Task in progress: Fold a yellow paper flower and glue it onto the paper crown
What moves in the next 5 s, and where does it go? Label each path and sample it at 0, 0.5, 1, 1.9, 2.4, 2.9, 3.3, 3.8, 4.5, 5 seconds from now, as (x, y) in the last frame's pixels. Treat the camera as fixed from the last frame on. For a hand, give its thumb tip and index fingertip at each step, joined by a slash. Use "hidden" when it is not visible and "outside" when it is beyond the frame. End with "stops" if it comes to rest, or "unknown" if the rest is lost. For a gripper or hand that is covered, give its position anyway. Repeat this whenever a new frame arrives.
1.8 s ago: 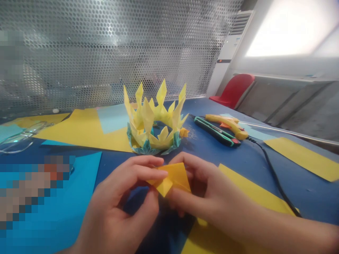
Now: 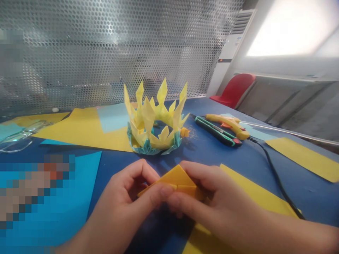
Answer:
folded yellow origami paper: (176, 183) (177, 181) (168, 175) (174, 184) (165, 193) (168, 202) (164, 196) (165, 194) (164, 191) (163, 192)
left hand: (174, 179)/(160, 193) (173, 180)/(161, 195) (164, 167)/(153, 177) (181, 200)/(180, 178) (166, 173)/(166, 167) (173, 181)/(170, 176) (171, 181)/(167, 176) (170, 180)/(166, 174) (169, 176)/(165, 169) (167, 178)/(164, 169)
right hand: (161, 198)/(179, 204) (164, 186)/(177, 201) (164, 190)/(167, 167) (170, 178)/(181, 180) (186, 176)/(179, 196) (183, 182)/(186, 199) (167, 183)/(170, 173) (167, 179)/(176, 184) (170, 171)/(164, 165) (169, 175)/(160, 165)

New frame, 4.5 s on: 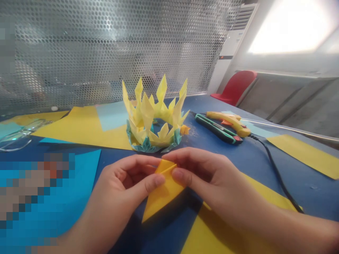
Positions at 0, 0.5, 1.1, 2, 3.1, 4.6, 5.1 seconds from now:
folded yellow origami paper: (163, 188) (161, 189) (166, 191) (163, 189) (165, 182) (155, 187) (161, 177)
left hand: (168, 173)/(164, 167) (166, 175)/(162, 167) (171, 184)/(167, 165) (161, 174)/(165, 168) (168, 175)/(165, 172) (155, 157)/(154, 159) (159, 160)/(152, 161)
right hand: (169, 168)/(163, 162) (168, 172)/(159, 163) (163, 177)/(173, 178) (165, 178)/(174, 184) (162, 184)/(170, 178) (168, 196)/(162, 194) (171, 175)/(174, 181)

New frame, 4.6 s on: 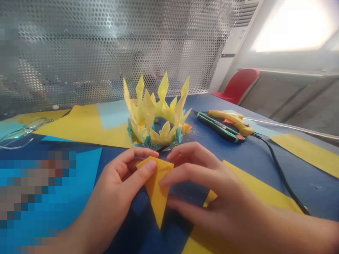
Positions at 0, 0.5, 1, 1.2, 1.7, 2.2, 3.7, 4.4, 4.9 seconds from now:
folded yellow origami paper: (157, 186) (164, 175) (168, 189) (168, 189) (171, 194) (169, 191) (164, 177) (163, 181) (165, 170)
left hand: (158, 156)/(156, 157) (162, 159)/(154, 160) (168, 172)/(162, 173) (169, 170)/(161, 173) (175, 181)/(160, 179) (166, 169)/(153, 181) (169, 170)/(162, 156) (174, 189)/(171, 180) (176, 178)/(170, 168)
right hand: (170, 194)/(164, 193) (173, 173)/(177, 180) (170, 180)/(181, 188) (174, 176)/(181, 184) (171, 177)/(182, 183) (162, 186)/(182, 189) (169, 170)/(169, 164) (164, 189)/(170, 170) (165, 181)/(174, 176)

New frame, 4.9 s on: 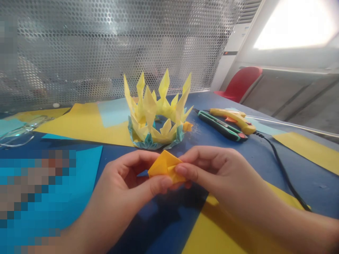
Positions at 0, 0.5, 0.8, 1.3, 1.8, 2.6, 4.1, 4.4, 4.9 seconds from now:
folded yellow origami paper: (166, 167) (162, 169) (162, 171) (171, 174) (171, 179) (177, 177) (182, 185) (177, 174) (174, 169)
left hand: (177, 176)/(172, 165) (169, 166)/(166, 163) (169, 171)/(167, 168) (163, 162)/(167, 161) (174, 179)/(174, 165) (166, 183)/(179, 163) (170, 165)/(174, 148) (176, 173)/(165, 142) (174, 171)/(164, 143)
right hand: (166, 179)/(176, 173) (162, 186)/(166, 174) (162, 192)/(169, 179) (163, 189)/(186, 187) (161, 198)/(189, 194) (165, 194)/(180, 188) (181, 181)/(173, 190) (184, 176)/(165, 184) (187, 169)/(185, 164)

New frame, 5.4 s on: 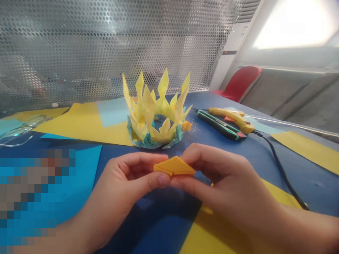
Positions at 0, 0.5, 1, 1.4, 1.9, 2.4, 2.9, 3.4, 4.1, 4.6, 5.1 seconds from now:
folded yellow origami paper: (174, 168) (174, 170) (172, 171) (172, 175) (160, 160) (161, 164) (159, 166) (159, 169) (163, 169) (170, 169) (170, 161)
left hand: (174, 175)/(165, 160) (178, 180)/(168, 178) (176, 173)/(165, 179) (181, 179)/(171, 181) (168, 160)/(161, 160) (176, 171)/(163, 163) (173, 170)/(164, 155) (174, 172)/(169, 173) (177, 176)/(174, 170) (180, 184)/(168, 147) (169, 169)/(170, 160)
right hand: (168, 178)/(178, 180) (167, 181)/(174, 178) (166, 178)/(172, 185) (167, 180)/(177, 195) (170, 179)/(175, 171) (173, 166)/(176, 175) (175, 174)/(179, 182) (175, 180)/(181, 176) (165, 182)/(180, 191) (170, 165)/(180, 190) (172, 168)/(177, 149)

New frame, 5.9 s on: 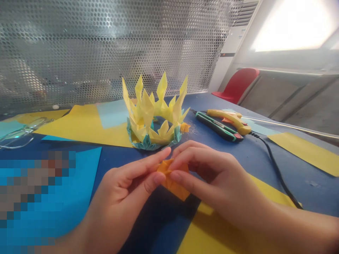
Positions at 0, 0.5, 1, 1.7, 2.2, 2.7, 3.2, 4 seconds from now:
folded yellow origami paper: (174, 179) (176, 180) (163, 169) (166, 173) (167, 167) (165, 172) (162, 181) (166, 175)
left hand: (167, 169)/(172, 151) (170, 177)/(171, 150) (157, 162)/(150, 163) (163, 165)/(162, 159) (167, 168)/(157, 165) (167, 164)/(152, 145) (171, 170)/(166, 161) (175, 174)/(172, 155)
right hand: (164, 172)/(172, 177) (170, 173)/(178, 177) (176, 177)/(174, 185) (176, 175)/(177, 181) (174, 181)/(163, 182) (169, 185)/(166, 195) (166, 186)/(165, 198) (167, 176)/(170, 168)

